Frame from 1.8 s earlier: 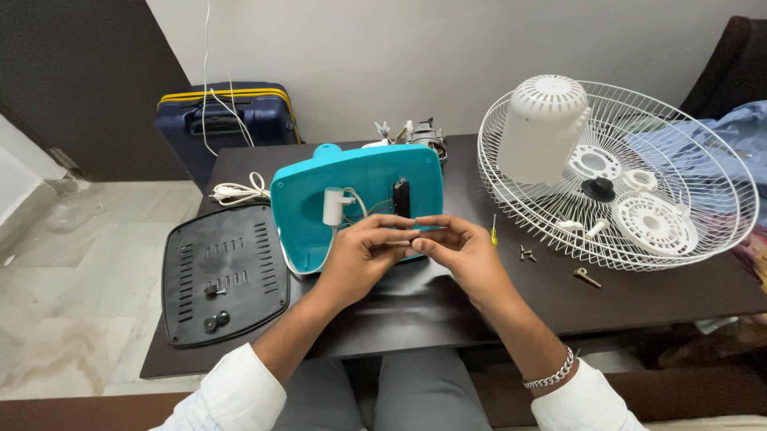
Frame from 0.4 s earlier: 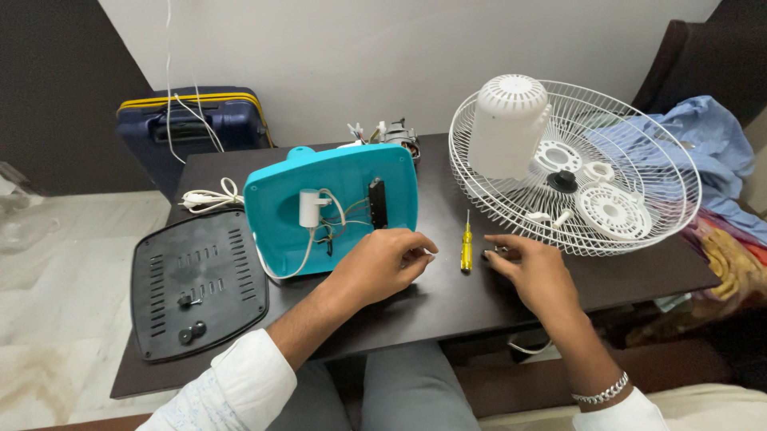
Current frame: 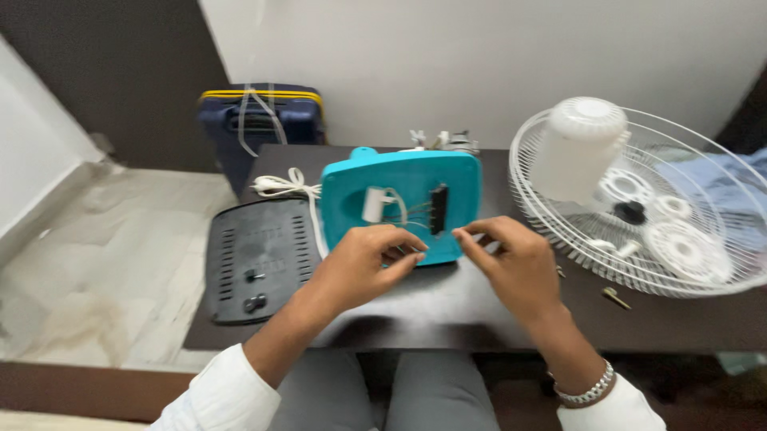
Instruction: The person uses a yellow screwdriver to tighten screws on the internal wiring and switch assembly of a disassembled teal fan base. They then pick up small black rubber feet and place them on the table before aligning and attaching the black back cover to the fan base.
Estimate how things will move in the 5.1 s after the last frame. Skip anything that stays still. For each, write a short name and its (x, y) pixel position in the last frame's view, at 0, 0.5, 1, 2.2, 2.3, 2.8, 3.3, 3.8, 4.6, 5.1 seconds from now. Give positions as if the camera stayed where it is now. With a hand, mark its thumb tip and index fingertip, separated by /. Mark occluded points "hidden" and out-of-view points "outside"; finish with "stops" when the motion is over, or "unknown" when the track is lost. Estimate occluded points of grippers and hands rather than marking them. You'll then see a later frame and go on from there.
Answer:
small black rubber foot: (251, 275) (251, 275) (241, 272) (251, 253) (273, 244) (394, 248) (459, 256) (496, 260) (504, 275) (513, 272)
left hand: (420, 259)/(423, 249) (238, 241)/(241, 232) (239, 281)/(246, 256) (245, 262)/(249, 247) (266, 256)/(270, 241) (391, 255)/(396, 238) (458, 260)/(466, 244) (504, 266)/(506, 252) (508, 278)/(512, 266) (518, 280)/(520, 269)
right hand: (458, 237)/(466, 231) (296, 259)/(303, 253) (296, 269)/(300, 259) (274, 262)/(264, 256) (297, 255)/(288, 250) (410, 257)/(401, 250) (476, 265)/(470, 256) (511, 269)/(507, 259) (514, 280)/(525, 283) (519, 279)/(515, 260)

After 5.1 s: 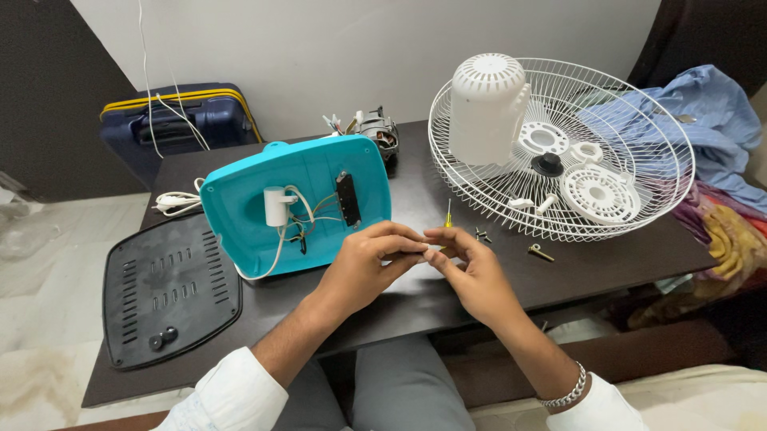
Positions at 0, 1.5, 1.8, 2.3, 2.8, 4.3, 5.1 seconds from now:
small black rubber foot: (428, 248) (478, 249) (486, 247) stops
small black rubber foot: (169, 334) (169, 334) (169, 334) (169, 334) (163, 325) (423, 248) (491, 249)
small black rubber foot: (156, 341) (156, 341) (156, 341) (156, 341) (148, 335) (279, 299) (395, 283)
left hand: (422, 258)/(424, 245) (393, 251)/(395, 237) (282, 259)/(286, 247) (133, 344)/(136, 317) (147, 342)/(151, 319) (269, 313)/(269, 298) (387, 293)/(388, 280)
right hand: (430, 255)/(427, 236) (474, 243)/(480, 234) (344, 271)/(352, 258) (174, 325)/(172, 310) (163, 327)/(159, 312) (424, 258)/(426, 246) (501, 259)/(505, 245)

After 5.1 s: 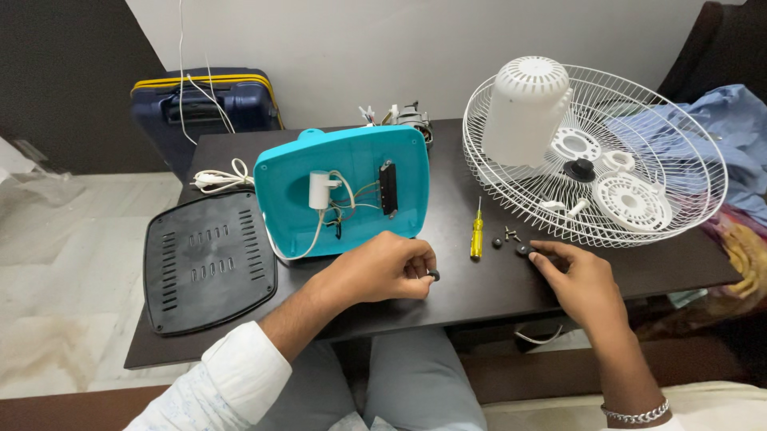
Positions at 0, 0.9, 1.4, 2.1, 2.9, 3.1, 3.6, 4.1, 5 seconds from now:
black vented back cover: (210, 261) (210, 261) (210, 261) (210, 261) (210, 261) (210, 261) (210, 261) (210, 261) (241, 273)
small black rubber foot: (434, 275) (452, 268) (471, 259) (497, 250) (541, 250) (542, 249) (538, 251) stops
left hand: (427, 284)/(427, 272) (445, 276)/(444, 264) (469, 268)/(467, 254) (479, 264)/(484, 252) (470, 258)/(472, 249) (468, 258)/(472, 248) (411, 239)/(412, 226) (154, 268)/(120, 246) (189, 345)/(194, 338)
right hand: (534, 260)/(537, 247) (543, 259)/(541, 246) (481, 265)/(471, 252) (504, 256)/(496, 244) (547, 255)/(544, 243) (548, 252)/(548, 237) (526, 244)/(530, 234) (379, 259)/(387, 254) (403, 237)/(341, 237)

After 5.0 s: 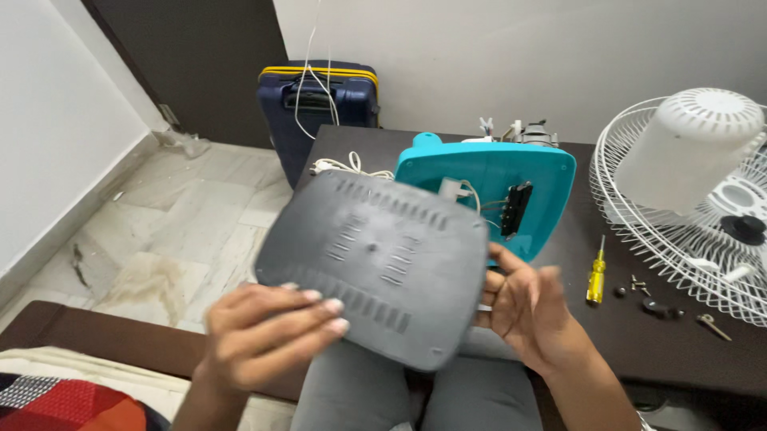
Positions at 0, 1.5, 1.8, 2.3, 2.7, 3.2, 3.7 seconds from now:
black vented back cover: (372, 266) (530, 233) (484, 221) (479, 217) (477, 211) (472, 210) (471, 211)
teal fan base: (494, 198) (494, 198) (494, 198) (494, 198) (494, 198) (475, 201) (475, 202)
left hand: (323, 325)/(332, 321) (363, 220)/(352, 215) (372, 225)/(366, 218) (397, 230)/(390, 188) (400, 227)/(393, 188) (407, 209)/(395, 153) (398, 201)/(396, 156)
right hand: (559, 272)/(470, 252) (630, 236)/(614, 221) (579, 216)/(565, 205) (559, 213)/(568, 193) (555, 205)/(570, 193) (556, 187)/(559, 168) (553, 182)/(562, 181)

